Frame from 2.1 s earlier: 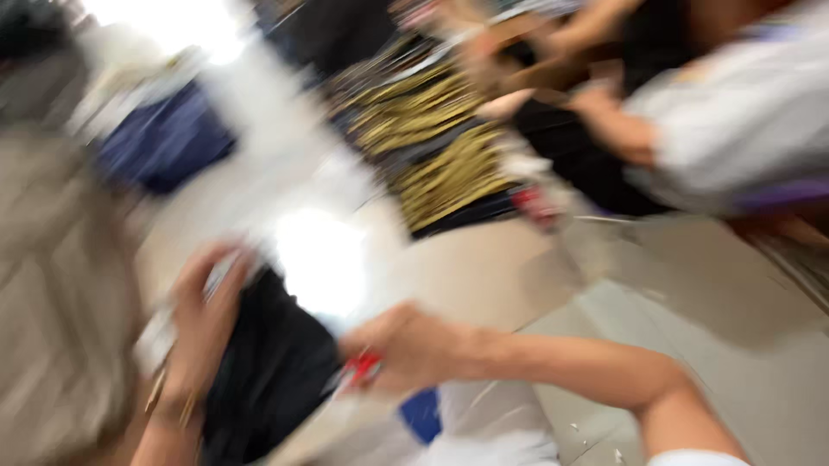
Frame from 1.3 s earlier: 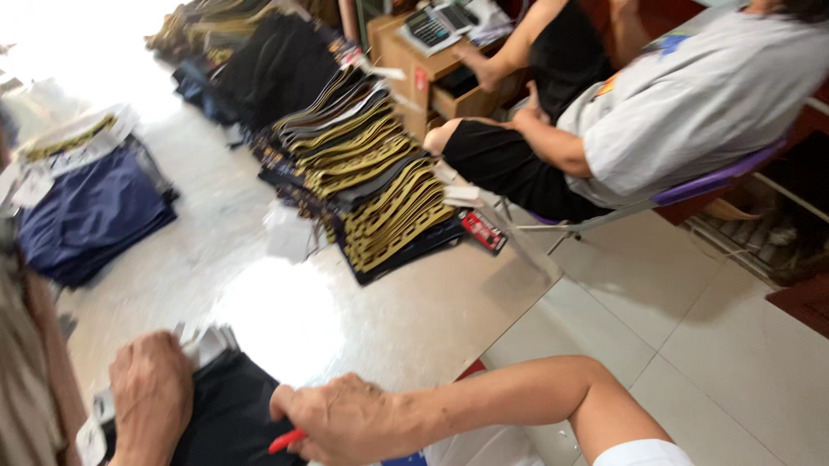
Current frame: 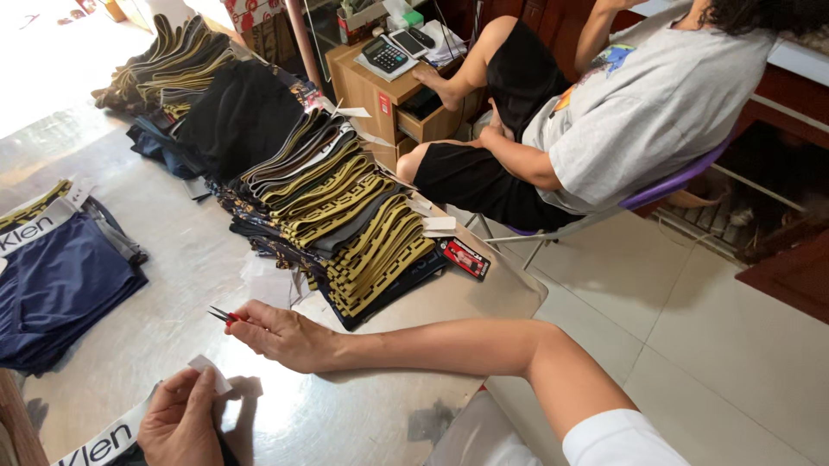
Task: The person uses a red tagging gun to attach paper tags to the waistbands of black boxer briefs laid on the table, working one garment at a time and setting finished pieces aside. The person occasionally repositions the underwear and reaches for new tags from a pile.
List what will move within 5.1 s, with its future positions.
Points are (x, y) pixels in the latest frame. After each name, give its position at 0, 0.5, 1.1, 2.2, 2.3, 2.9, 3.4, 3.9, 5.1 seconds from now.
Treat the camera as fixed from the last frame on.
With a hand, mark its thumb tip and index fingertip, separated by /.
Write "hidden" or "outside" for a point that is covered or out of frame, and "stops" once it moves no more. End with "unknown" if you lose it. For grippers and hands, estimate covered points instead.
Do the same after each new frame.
red thread snips: (229, 317) (235, 322) (290, 286) (283, 286) (285, 283) (310, 284) (296, 284) (290, 305) (284, 320)
small white paper label: (210, 374) (204, 371) (259, 345) (267, 299) (273, 293) (233, 287) (263, 310) (262, 332) (268, 345)
left hand: (209, 372)/(206, 370) (198, 364)/(199, 355) (254, 337)/(252, 329) (259, 295)/(262, 286) (263, 292)/(268, 282) (222, 281)/(226, 275) (254, 310)/(260, 301) (253, 329)/(254, 318) (257, 328)/(260, 321)
right hand: (232, 327)/(233, 340) (236, 330)/(233, 340) (299, 293)/(289, 306) (286, 290)/(275, 298) (283, 285)/(273, 294) (297, 272)/(295, 300) (304, 285)/(291, 298) (300, 307)/(291, 324) (297, 325)/(283, 334)

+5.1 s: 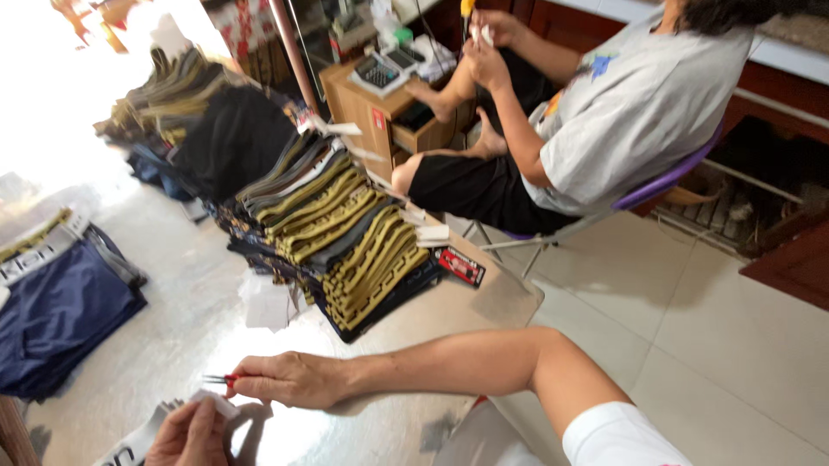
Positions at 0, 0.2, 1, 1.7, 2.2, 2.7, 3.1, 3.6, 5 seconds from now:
red thread snips: (228, 381) (229, 381) (234, 375) (238, 338) (233, 338) (235, 338) (239, 335) (236, 336) (222, 329)
small white paper label: (218, 404) (218, 401) (220, 404) (220, 345) (217, 344) (217, 343) (219, 342) (219, 345) (164, 345)
left hand: (207, 387)/(210, 379) (209, 393)/(210, 384) (210, 402)/(212, 392) (213, 345)/(220, 336) (210, 346)/(214, 336) (211, 346)/(214, 338) (213, 342)/(216, 334) (213, 345)/(216, 337) (151, 341)/(160, 331)
right hand: (239, 387)/(231, 393) (239, 387)/(234, 393) (241, 386)/(233, 392) (237, 340)/(232, 353) (234, 342)/(223, 352) (236, 341)/(230, 354) (241, 336)/(242, 350) (237, 337)/(243, 353) (218, 329)/(209, 330)

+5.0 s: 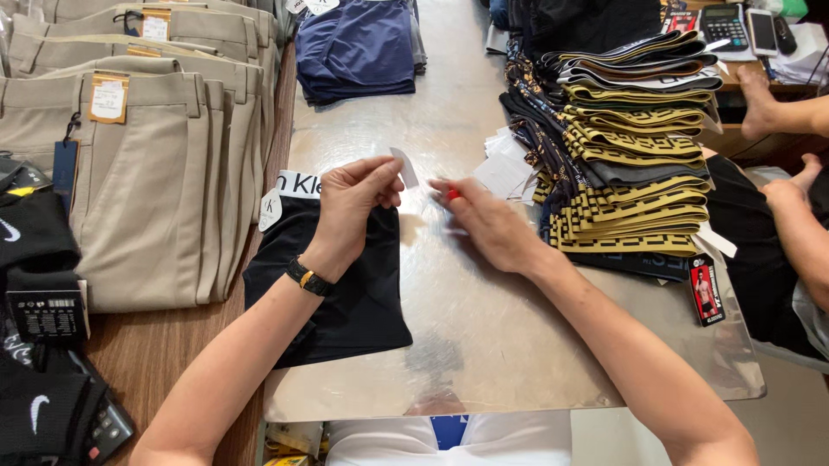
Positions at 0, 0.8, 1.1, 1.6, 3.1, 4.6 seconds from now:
red thread snips: (452, 194) (475, 455) (511, 295) (479, 235) (502, 234) (492, 248)
small white paper label: (404, 167) (398, 169) (433, 219) (452, 263) (459, 251) (439, 254)
left hand: (400, 155)/(410, 151) (402, 166)/(400, 142) (438, 218)/(445, 212) (439, 254)/(448, 252) (422, 241)/(430, 231) (418, 230)/(422, 236)
right hand: (454, 194)/(438, 185) (471, 455)/(463, 439) (478, 324)/(488, 296) (452, 258)/(453, 246) (476, 249)/(476, 254) (464, 262)/(462, 263)

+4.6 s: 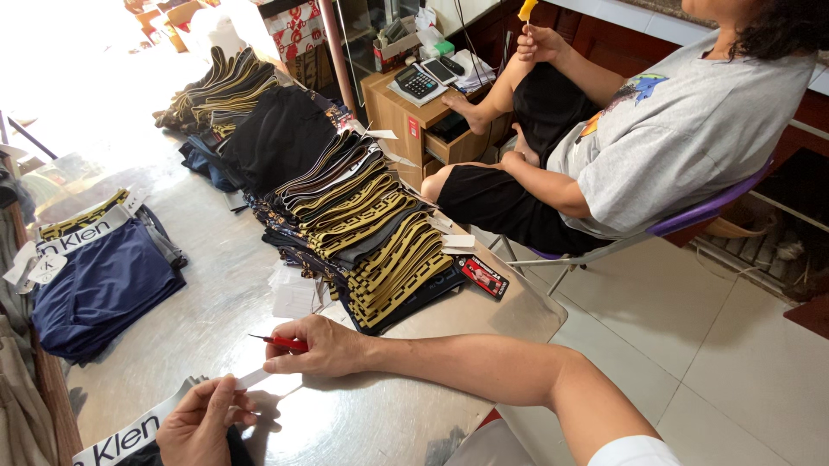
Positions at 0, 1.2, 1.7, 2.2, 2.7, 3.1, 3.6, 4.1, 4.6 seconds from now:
red thread snips: (284, 343) (277, 348) (264, 344) (240, 347) (241, 345) (246, 343) (248, 342) (252, 342) (251, 335)
small white paper label: (253, 378) (235, 383) (210, 361) (203, 351) (204, 349) (207, 348) (213, 349) stops
left hand: (228, 372)/(239, 373) (239, 387)/(243, 383) (212, 360)/(221, 359) (204, 354)/(213, 352) (207, 354)/(214, 354) (211, 352)/(218, 353) (217, 349)/(224, 352) (222, 347)/(225, 354) (214, 345)/(217, 353)
right hand: (262, 371)/(274, 370) (262, 373)/(265, 373) (258, 335)/(245, 362) (238, 343)/(236, 366) (239, 339)/(237, 365) (242, 338)/(249, 362) (248, 339)/(257, 365) (250, 337)/(263, 362) (255, 327)/(268, 352)

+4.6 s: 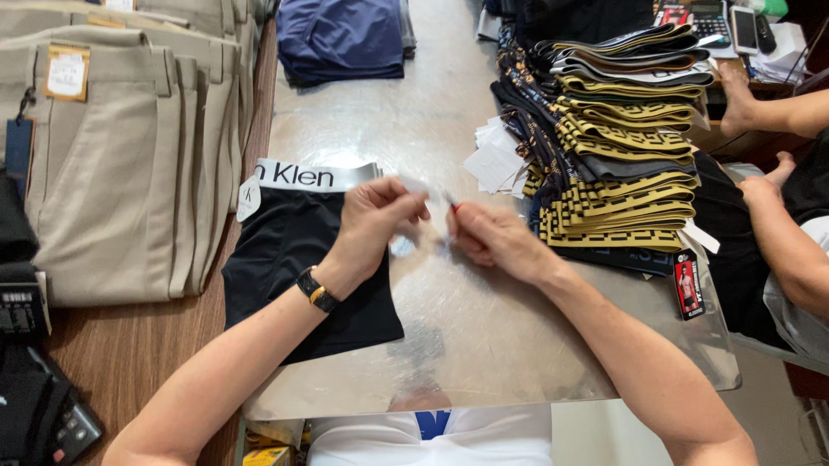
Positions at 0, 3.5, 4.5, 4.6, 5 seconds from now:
red thread snips: (455, 208) (497, 220) (488, 201) stops
small white paper label: (425, 194) (469, 240) (458, 225) stops
left hand: (424, 194)/(422, 203) outside (456, 229)/(453, 212) (454, 228)/(454, 217) (450, 227)/(453, 226)
right hand: (466, 205)/(455, 234) (468, 214)/(467, 232) (462, 210)/(460, 214) stops

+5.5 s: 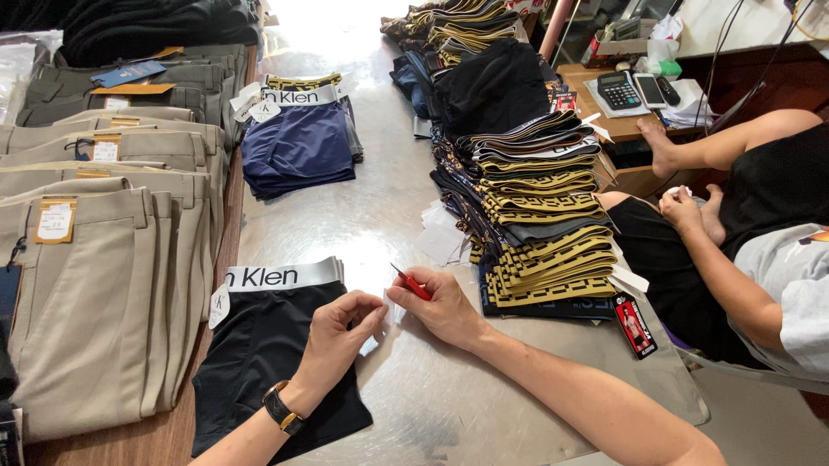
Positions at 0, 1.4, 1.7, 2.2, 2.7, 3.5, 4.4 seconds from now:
red thread snips: (412, 283) (411, 283) (413, 282) (411, 284) (410, 287) (385, 315) (397, 309)
small white paper label: (392, 308) (391, 308) (393, 311) (393, 312) (391, 313) hidden (366, 323)
left hand: (384, 311)/(388, 308) (382, 314)/(386, 312) (383, 311)/(387, 307) (382, 314)/(386, 312) (384, 318)/(389, 314) (360, 315)/(363, 313) (355, 315)/(354, 320)
right hand: (388, 291)/(392, 298) (389, 291)/(393, 297) (390, 291)/(394, 296) (390, 292)/(395, 297) (391, 295)/(395, 301) (372, 329)/(370, 325) (388, 326)/(381, 322)

